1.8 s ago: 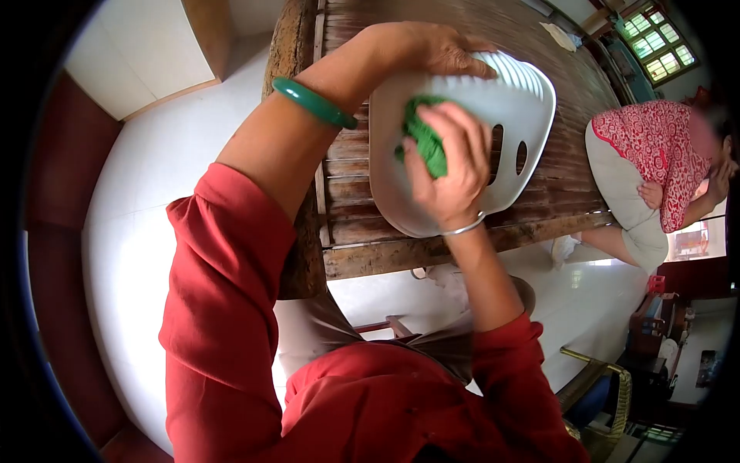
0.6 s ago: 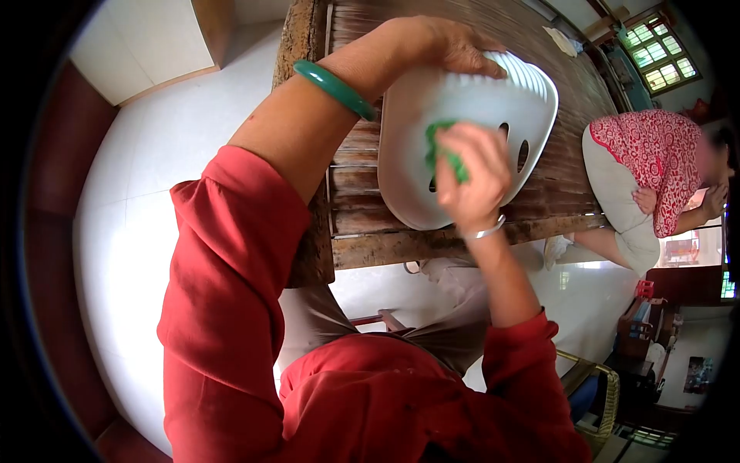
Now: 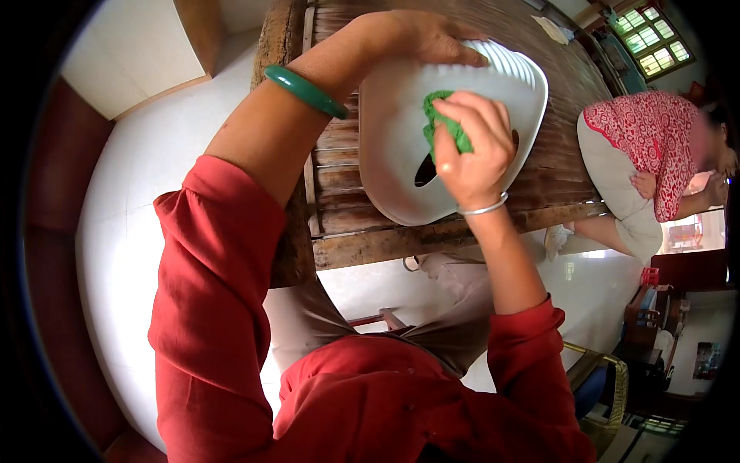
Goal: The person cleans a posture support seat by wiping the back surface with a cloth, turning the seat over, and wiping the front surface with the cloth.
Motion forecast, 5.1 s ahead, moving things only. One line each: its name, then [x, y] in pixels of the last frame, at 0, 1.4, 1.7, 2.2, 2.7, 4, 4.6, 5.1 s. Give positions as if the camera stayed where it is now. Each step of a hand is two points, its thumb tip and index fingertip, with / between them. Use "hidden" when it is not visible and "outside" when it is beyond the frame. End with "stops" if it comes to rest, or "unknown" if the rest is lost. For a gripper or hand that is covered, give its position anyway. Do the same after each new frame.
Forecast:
white and grey posture support seat: [451, 125] [451, 121] [455, 121] [451, 120] [451, 122] [457, 120] [477, 121] hidden
green cloth: [445, 123] [456, 213] [483, 165] [464, 184] [457, 194] [452, 204] [462, 209] [460, 208]
left hand: [452, 59]/[479, 59] [473, 60]/[478, 53] [482, 64]/[478, 36] [468, 60]/[471, 42] [472, 57]/[472, 44] [479, 65]/[474, 38] [485, 62]/[478, 33] unknown
right hand: [448, 123]/[442, 106] [465, 220]/[454, 216] [483, 170]/[486, 154] [467, 186]/[470, 173] [460, 192]/[459, 180] [453, 211]/[452, 200] [453, 217]/[460, 201] [451, 219]/[458, 201]

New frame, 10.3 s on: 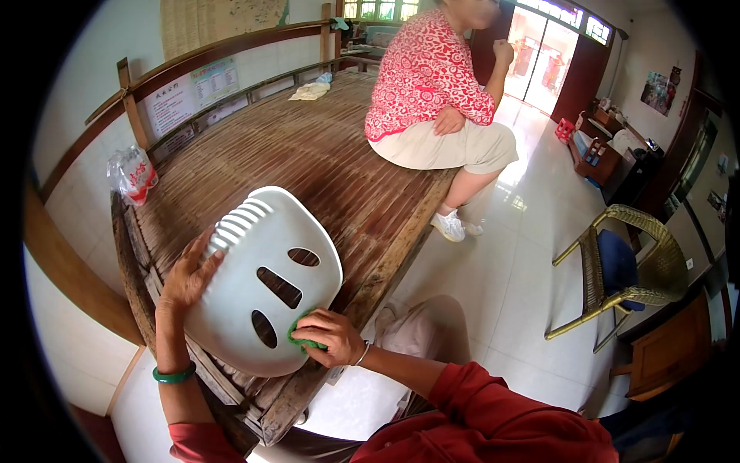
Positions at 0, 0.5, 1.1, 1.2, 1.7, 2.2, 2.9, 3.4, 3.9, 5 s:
right hand: [308, 344]/[297, 335] [308, 345]/[297, 335] [311, 346]/[298, 336] [311, 346]/[298, 337] [310, 346]/[297, 336] [311, 345]/[298, 335] [312, 346]/[300, 337] [313, 346]/[301, 337] [313, 346]/[302, 335] [307, 319]/[304, 312]

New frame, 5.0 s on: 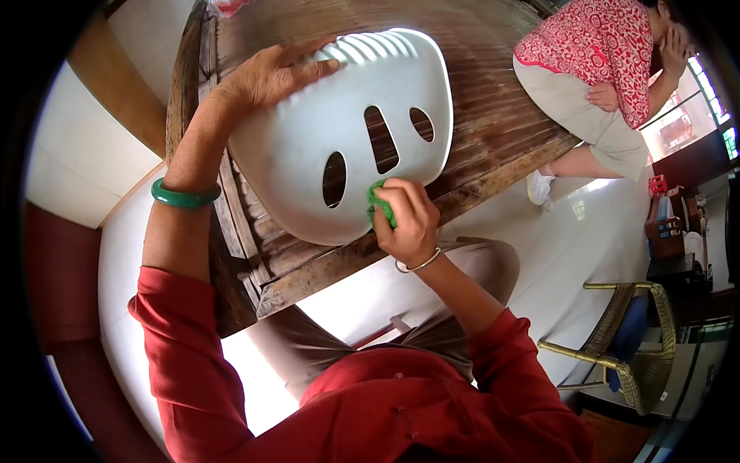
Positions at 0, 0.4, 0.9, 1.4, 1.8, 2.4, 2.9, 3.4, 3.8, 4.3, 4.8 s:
green cloth: [380, 204] [391, 202] [431, 176] [406, 192] [433, 175] [426, 182] [411, 175] [420, 164] [424, 170] [400, 114] [424, 159]
right hand: [390, 194]/[393, 184] [399, 186]/[403, 176] [423, 162]/[429, 153] [413, 174]/[417, 164] [425, 161]/[432, 152] [425, 164]/[431, 154] [417, 163]/[420, 153] [421, 145]/[422, 135] [425, 157]/[423, 149] [402, 110]/[398, 99] [424, 146]/[419, 139]

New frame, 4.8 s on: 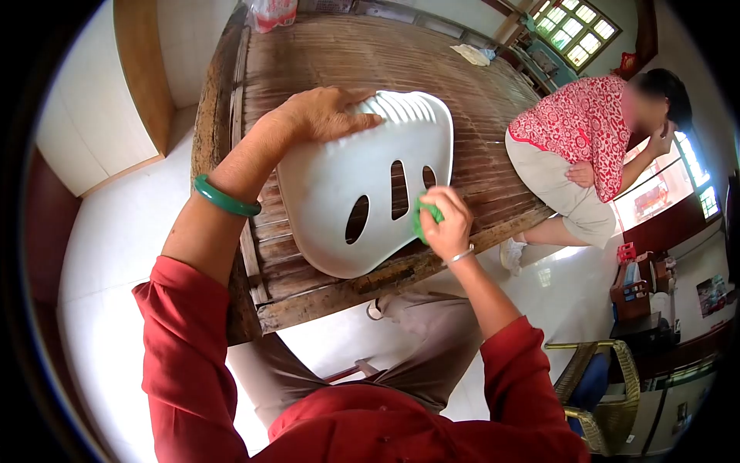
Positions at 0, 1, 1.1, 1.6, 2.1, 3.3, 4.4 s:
green cloth: [425, 216] [418, 200] [423, 231] [428, 172] [422, 180] [437, 141] [373, 267]
right hand: [427, 205]/[425, 198] [421, 193]/[418, 187] [426, 218]/[423, 213] [434, 164]/[433, 154] [429, 170]/[426, 161] [441, 130]/[438, 121] [376, 266]/[380, 264]

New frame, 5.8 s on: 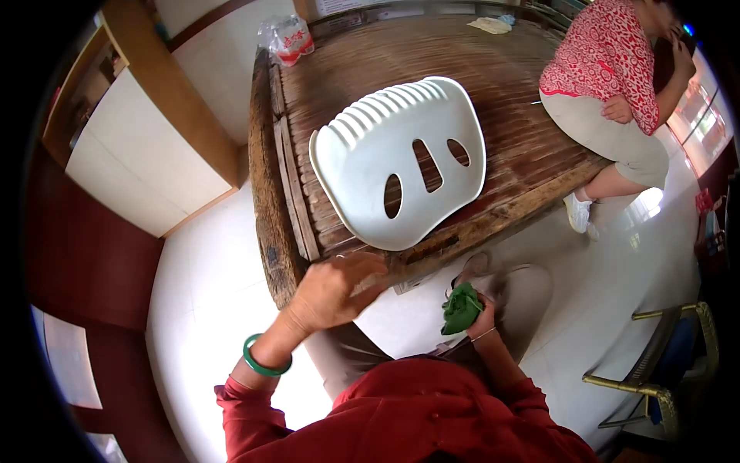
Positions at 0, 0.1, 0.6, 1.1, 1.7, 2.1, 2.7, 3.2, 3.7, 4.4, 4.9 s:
white and grey posture support seat: [399, 160] [399, 160] [399, 160] [418, 124] [393, 132] [378, 149] [379, 155] [411, 137] [450, 131] [457, 134] [460, 133]
green cloth: [461, 308] [457, 309] [455, 310] [451, 312] [451, 313] [451, 313] [450, 316] stops
left hand: [381, 284]/[383, 270] [392, 299]/[392, 280] [373, 249]/[355, 233] [362, 173]/[374, 187] [280, 85]/[300, 86] [272, 118]/[293, 115] [359, 251]/[332, 227] [373, 218]/[378, 207] [391, 194]/[398, 187] [394, 183]/[398, 178] [393, 174]/[395, 172]
right hand: [476, 292]/[462, 286] [473, 293]/[457, 288] [469, 292]/[456, 288] [463, 293]/[455, 288] [460, 294]/[455, 292] [460, 295]/[453, 292] [458, 297]/[450, 293] stops

